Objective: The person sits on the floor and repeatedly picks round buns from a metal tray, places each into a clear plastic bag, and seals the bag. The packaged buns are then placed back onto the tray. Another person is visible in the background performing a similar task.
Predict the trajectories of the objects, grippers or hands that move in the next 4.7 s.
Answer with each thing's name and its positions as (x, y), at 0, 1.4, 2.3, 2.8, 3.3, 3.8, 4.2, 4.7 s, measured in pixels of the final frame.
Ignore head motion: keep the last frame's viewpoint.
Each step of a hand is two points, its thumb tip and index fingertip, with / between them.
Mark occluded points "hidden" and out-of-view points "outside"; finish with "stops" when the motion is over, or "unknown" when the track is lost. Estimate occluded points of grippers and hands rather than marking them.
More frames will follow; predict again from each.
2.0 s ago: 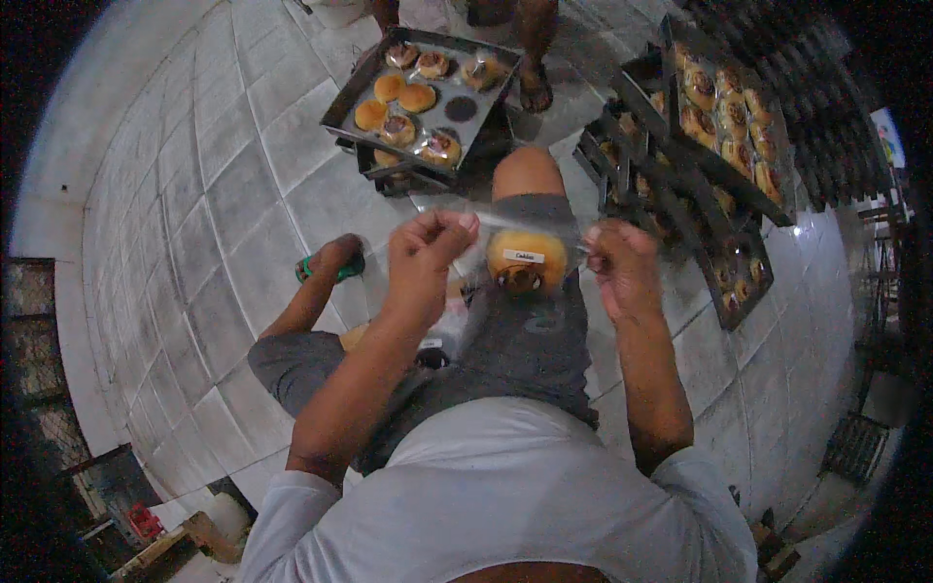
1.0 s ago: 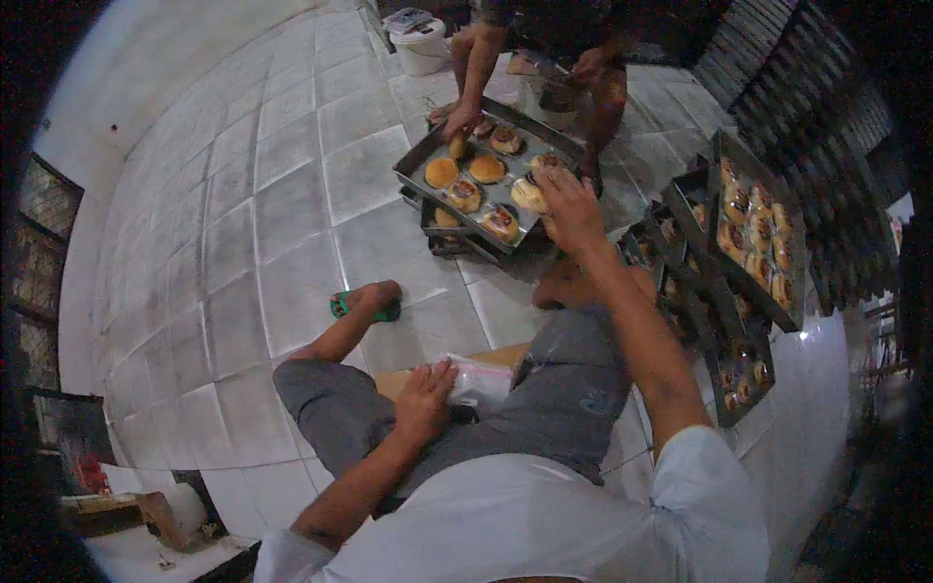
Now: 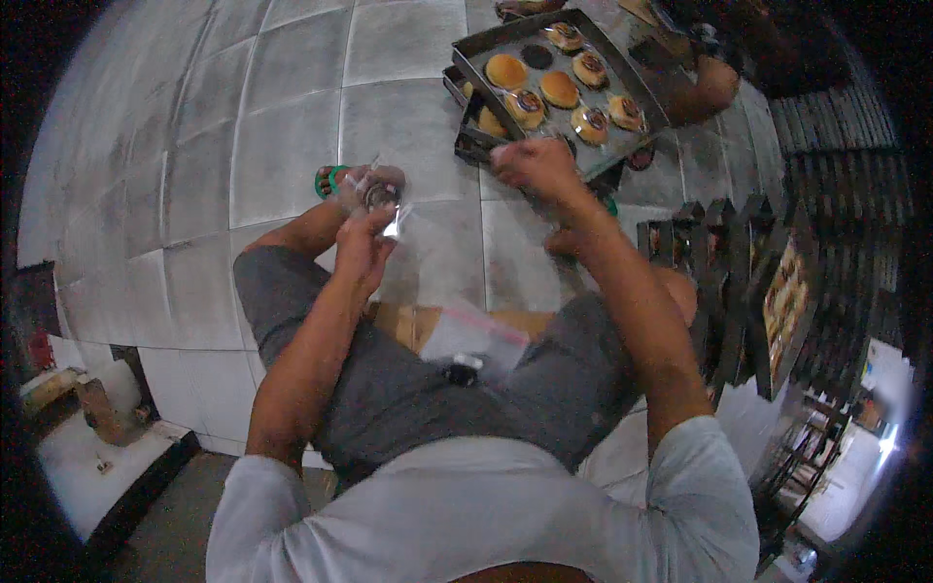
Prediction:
round golden bun: (558, 89) (550, 358) (614, 287) (539, 358) (523, 289) (459, 307) (500, 275) (529, 285)
clear plastic bag with logo: (379, 200) (453, 236) (449, 173) (442, 180) (446, 219) (451, 259) (484, 269) (511, 301)
left hand: (395, 203)/(392, 198) (456, 261)/(462, 265) (465, 240)/(473, 253) (432, 212)/(450, 236) (501, 330)/(468, 243) (437, 316)/(488, 305) (473, 322)/(475, 325) (484, 281)/(587, 301)
right hand: (500, 155)/(501, 163) (574, 372)/(554, 345) (630, 327)/(640, 293) (546, 416)/(602, 370) (578, 362)/(560, 309) (496, 353)/(512, 330) (544, 297)/(552, 295) (550, 431)/(560, 410)

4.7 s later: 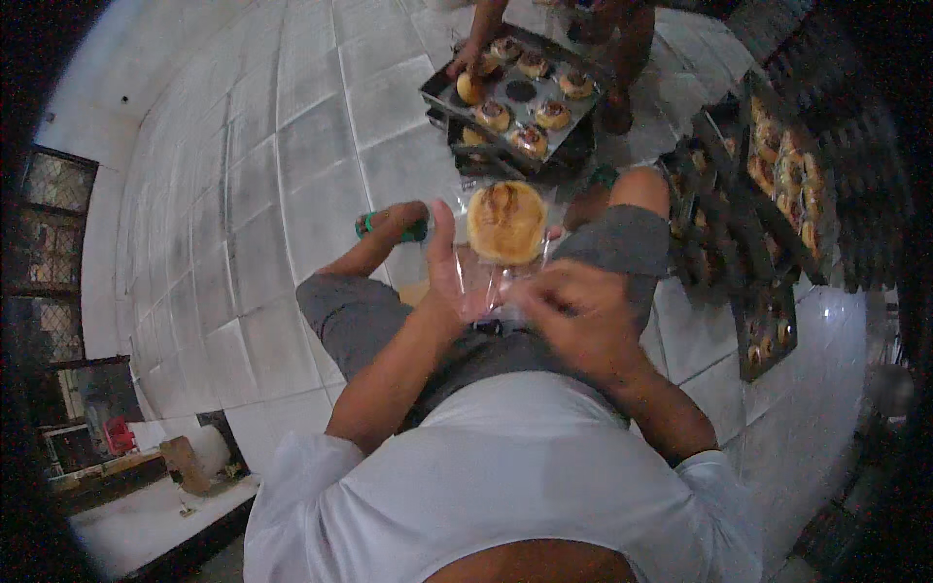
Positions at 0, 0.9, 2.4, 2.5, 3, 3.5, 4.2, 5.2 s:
bun in labelled clear bag: (551, 114) (551, 114) (551, 114) (551, 114) (551, 114) (551, 114) (558, 112) (818, 199)
round golden bun: (506, 222) (593, 288) (560, 100) (547, 74) (505, 83) (505, 83) (516, 82) (804, 136)
clear plastic bag with logo: (503, 245) (592, 278) (555, 96) (547, 74) (505, 83) (505, 83) (516, 82) (804, 136)
clear plastic bag with logo: hidden hidden hidden hidden (478, 283) (363, 230) (439, 222) (383, 227)
square metal baking tray: (518, 93) (518, 93) (518, 93) (518, 93) (518, 93) (518, 93) (527, 95) (785, 128)
left hand: (434, 200)/(525, 196) (571, 245)/(568, 243) (482, 299)/(480, 273) (478, 303)/(484, 282) (502, 332)/(492, 320) (375, 229)/(378, 239) (431, 238)/(427, 244) (386, 244)/(386, 221)
right hand: (521, 297)/(526, 278) (625, 286)/(630, 266) (557, 117)/(564, 81) (545, 84)/(546, 54) (507, 275)/(512, 270) (512, 167)/(525, 173) (562, 146)/(561, 154) (819, 255)/(809, 252)

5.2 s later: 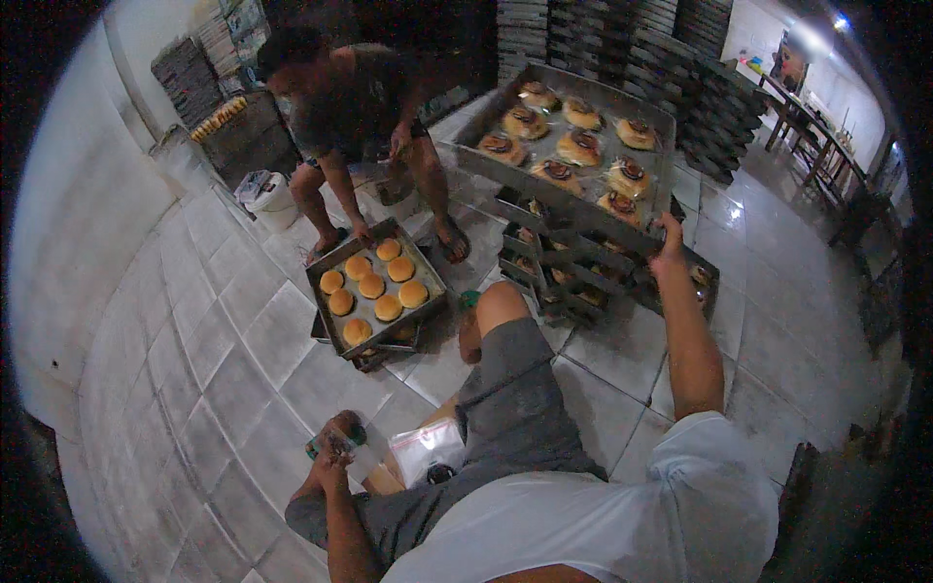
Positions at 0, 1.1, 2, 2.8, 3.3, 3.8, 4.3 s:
clear plastic bag with logo: (332, 445) (356, 438) (325, 433) (352, 419) (387, 413) (408, 413) (395, 413)
round golden bun: (357, 332) (357, 332) (341, 365) (360, 427) (382, 406) (400, 401) (383, 398)
square metal baking tray: (571, 150) (601, 165) stops
left hand: (342, 457)/(332, 439) (360, 457)/(361, 456) (323, 436)/(334, 443) (348, 443)/(349, 421) (383, 437)/(390, 432) (344, 406)/(389, 372) (335, 408)/(379, 375)
right hand: (661, 213)/(654, 218) (413, 253)/(421, 256) (341, 341)/(343, 351) (379, 457)/(359, 431) (386, 397)/(390, 391) (434, 410)/(432, 402) (407, 476)/(408, 459)

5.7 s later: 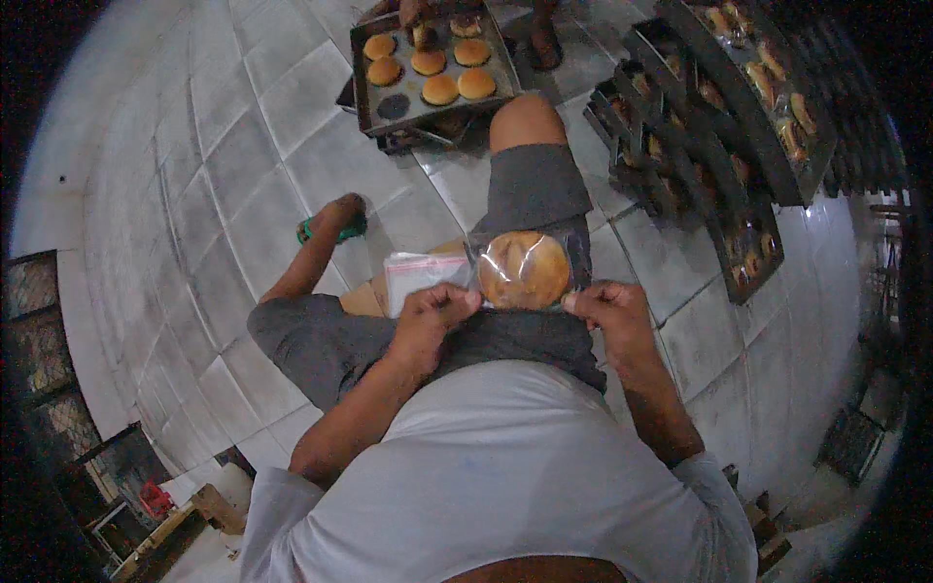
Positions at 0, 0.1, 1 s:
clear plastic bag with logo: (523, 271) (525, 291) (354, 113)
round golden bun: (523, 270) (525, 290) (354, 113)
left hand: (472, 292)/(475, 295) (482, 311)/(483, 314) (423, 306)/(420, 286)
right hand: (570, 293)/(576, 300) (572, 307)/(576, 311) (412, 210)/(404, 188)

